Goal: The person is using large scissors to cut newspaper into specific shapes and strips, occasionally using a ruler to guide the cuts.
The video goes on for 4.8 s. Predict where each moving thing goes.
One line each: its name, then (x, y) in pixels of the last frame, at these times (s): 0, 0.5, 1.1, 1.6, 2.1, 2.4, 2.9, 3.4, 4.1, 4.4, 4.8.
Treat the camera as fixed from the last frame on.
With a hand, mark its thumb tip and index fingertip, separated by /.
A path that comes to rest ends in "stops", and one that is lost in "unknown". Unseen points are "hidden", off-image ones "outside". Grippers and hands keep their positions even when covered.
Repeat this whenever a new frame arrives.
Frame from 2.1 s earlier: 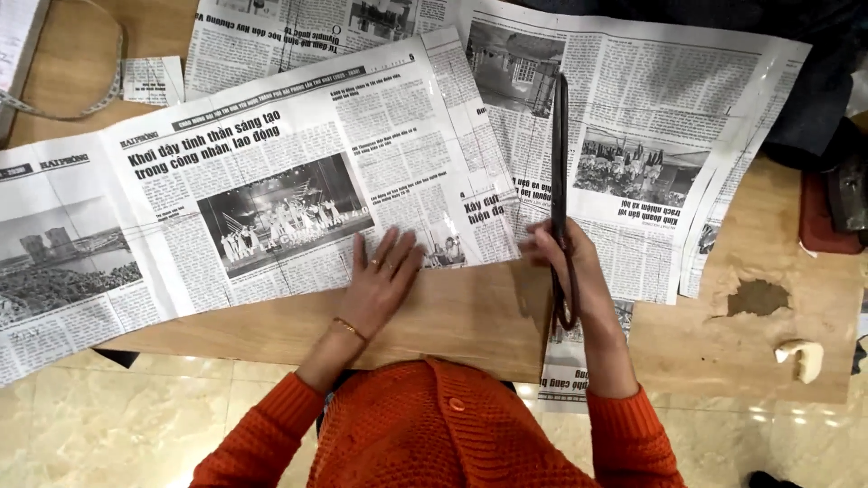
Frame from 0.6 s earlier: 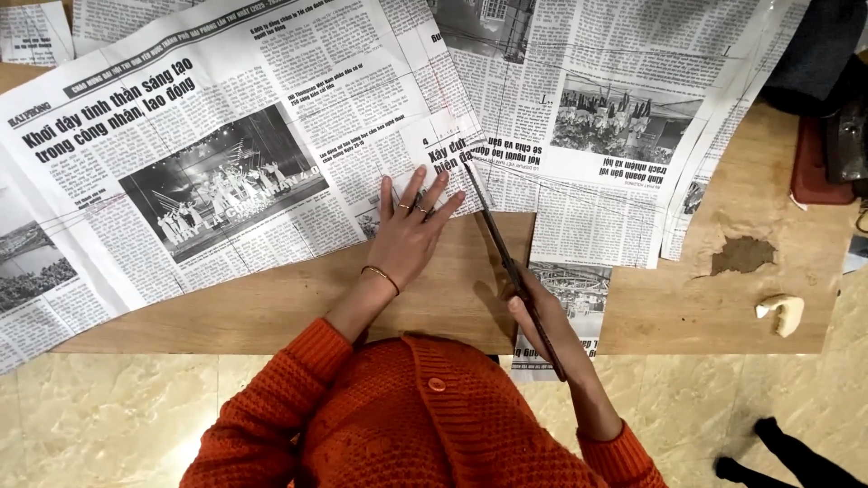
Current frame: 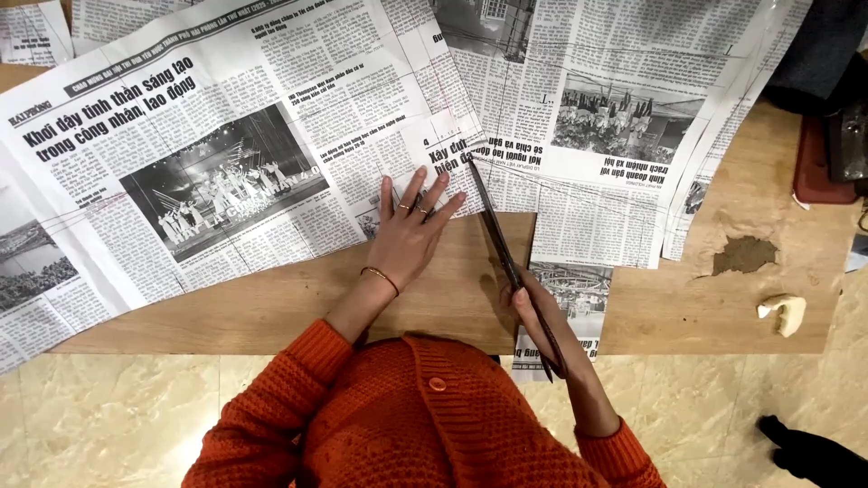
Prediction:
large black scissors: (514, 274) (512, 274) (512, 271) (506, 256) (505, 259) (510, 272) (499, 233) (494, 227) (494, 229) (497, 234) (504, 246)
left hand: (443, 219)/(466, 195) (443, 220)/(466, 197) (444, 220)/(465, 196) (446, 219)/(466, 194) (441, 215)/(457, 185) (425, 206)/(436, 174) (434, 213)/(443, 183) (434, 216)/(444, 183) (431, 215)/(444, 183) (431, 214)/(444, 183) (430, 226)/(444, 196)
right hand: (521, 283)/(502, 260) (520, 284)/(499, 264) (506, 269)/(494, 244) (509, 260)/(490, 238) (508, 260)/(489, 242) (525, 286)/(493, 265) (496, 236)/(485, 217) (497, 229)/(485, 213) (475, 227)/(480, 211) (473, 224)/(476, 209) (495, 239)/(486, 227)

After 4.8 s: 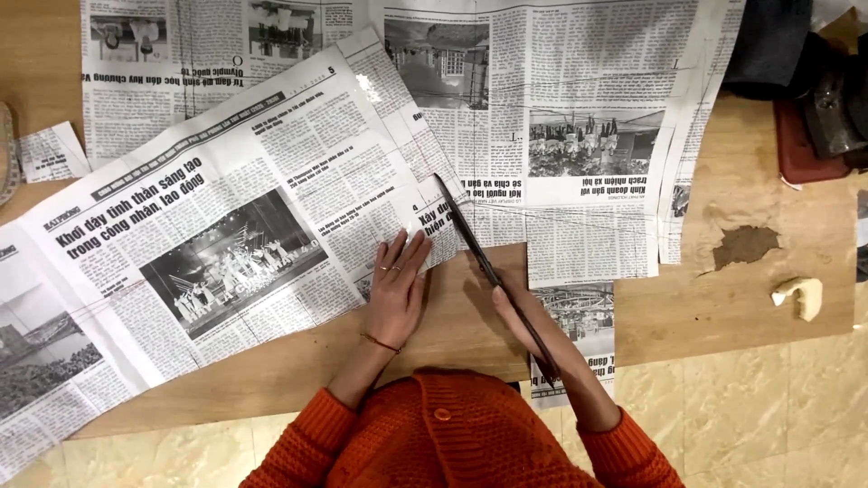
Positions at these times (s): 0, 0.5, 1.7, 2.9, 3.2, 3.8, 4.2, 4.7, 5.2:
large black scissors: (495, 281) (491, 287) (466, 262) (437, 223) (441, 223) (406, 193) (415, 179) (407, 166) (401, 154)
left hand: (423, 271)/(432, 241) (400, 270)/(409, 242) (440, 287)/(421, 242) (367, 228)/(339, 189) stops
right hand: (483, 277)/(476, 263) (506, 285)/(485, 279) (459, 256)/(459, 248) (437, 224)/(439, 223) (441, 226)/(442, 226) (406, 184)/(414, 187) (419, 181)/(424, 189) (413, 165)/(419, 178) (405, 152)/(415, 168)

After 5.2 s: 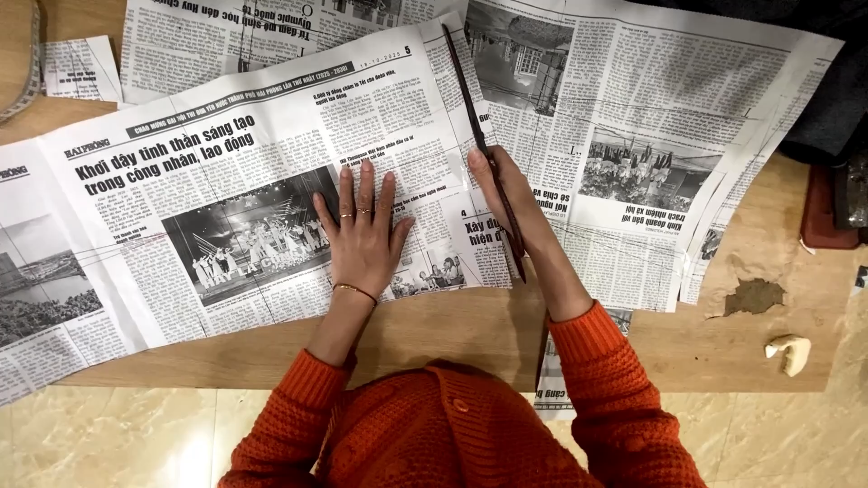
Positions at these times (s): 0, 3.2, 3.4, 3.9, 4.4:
large black scissors: (483, 152) (756, 352) stops
newspaper sheet with stage photo: (243, 232) hidden (125, 384) stops
newspaper sheet with buildings photo: (536, 113) (536, 113) (536, 113) (500, 120) (676, 91)
narrow newspaper strip: hidden (469, 156) (380, 207) (90, 220) (90, 220)
right hand: (472, 147)/(470, 163) (452, 144)/(456, 136) (372, 179)/(365, 155) (546, 38)/(555, 14) (707, 68)/(687, 85)

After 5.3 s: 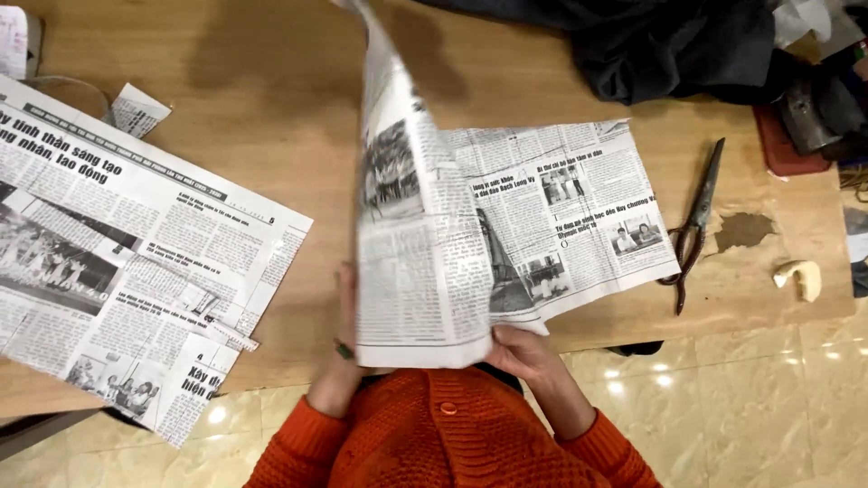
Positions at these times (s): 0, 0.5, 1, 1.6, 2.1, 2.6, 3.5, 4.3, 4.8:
large black scissors: (696, 226) (696, 226) (696, 226) (696, 214) (746, 250) (702, 347) (639, 306) (633, 295) (628, 296)
newspaper sheet with buildings photo: (461, 224) (297, 220) (315, 228) (355, 222) (383, 221) (390, 225) stops
left hand: (291, 247)/(335, 255) (52, 327)/(45, 282) (77, 284)/(85, 286) (519, 308)/(531, 268) (562, 313)/(556, 267) (556, 311)/(559, 265) (565, 309)/(561, 262) stops
right hand: (488, 326)/(459, 314) (492, 304)/(489, 309) (547, 286)/(557, 263) (663, 268)/(688, 242) (691, 298)/(728, 268) (676, 413)/(616, 392) (606, 374)/(580, 354) (607, 363)/(578, 354) (599, 362)/(579, 355)

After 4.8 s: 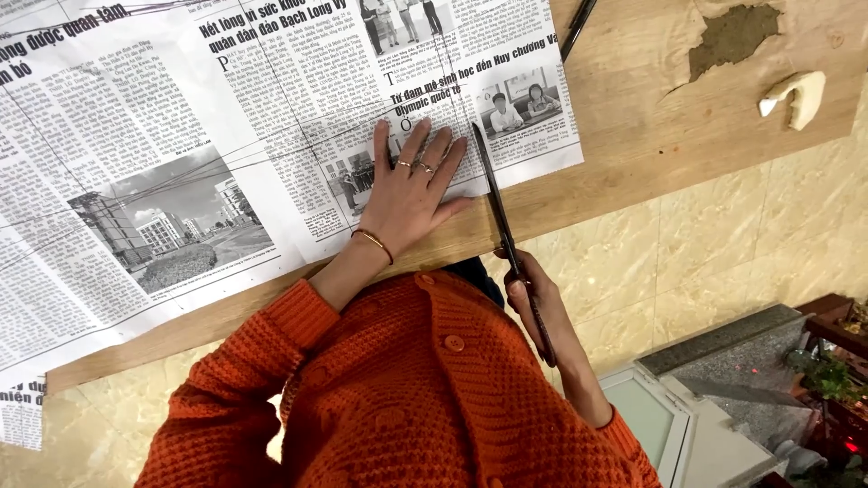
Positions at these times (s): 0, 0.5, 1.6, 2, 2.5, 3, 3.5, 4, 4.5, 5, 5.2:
large black scissors: (510, 247) (507, 228) (494, 182) (488, 164) (474, 128) (464, 94) (452, 76) (444, 66) (441, 56) stops
left hand: (477, 199)/(465, 139) (462, 184)/(465, 149) (449, 197)/(451, 190) (445, 204)/(446, 199) stops
right hand: (514, 275)/(498, 257) (510, 257)/(494, 245) (498, 215)/(479, 211) (492, 201)/(477, 201) (487, 173)/(470, 177) (482, 146)/(470, 160) (474, 127)/(467, 151) (468, 123)/(465, 145) (464, 109)/(462, 134) (462, 102)/(459, 128) (459, 102)/(462, 128)

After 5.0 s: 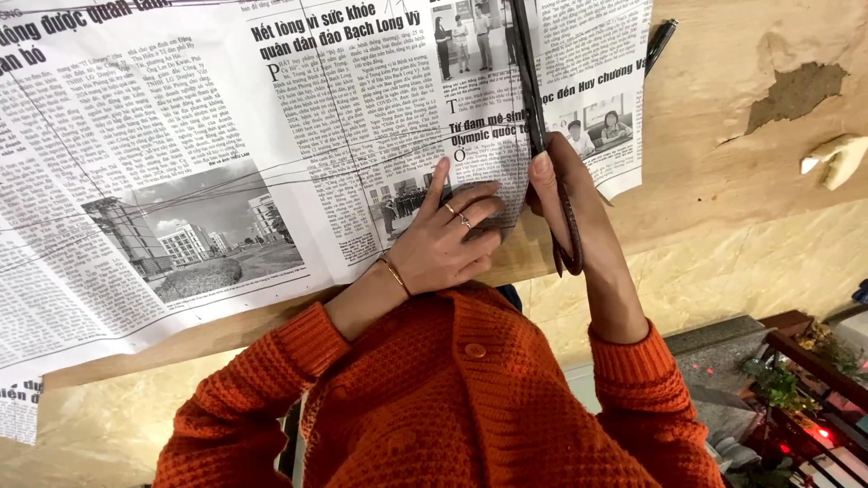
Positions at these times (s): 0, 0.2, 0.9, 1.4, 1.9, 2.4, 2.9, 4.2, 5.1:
large black scissors: (534, 115) (534, 115) (532, 101) (584, 143) (646, 93) outside outside outside outside
newspaper sheet with buildings photo: (193, 150) (193, 150) (193, 150) (189, 151) (207, 169) (260, 174) stops
left hand: (496, 246)/(488, 241) (493, 243)/(488, 242) (492, 246)/(489, 240) (499, 247)/(487, 242) (508, 57)/(471, 2) (574, 46)/outside (568, 43)/outside (514, 45)/(507, 40) (522, 58)/(522, 51)
right hand: (537, 152)/(522, 171) (533, 151)/(524, 171) (534, 135)/(516, 148) (635, 166)/(554, 168) (725, 108)/(621, 129) outside outside outside outside

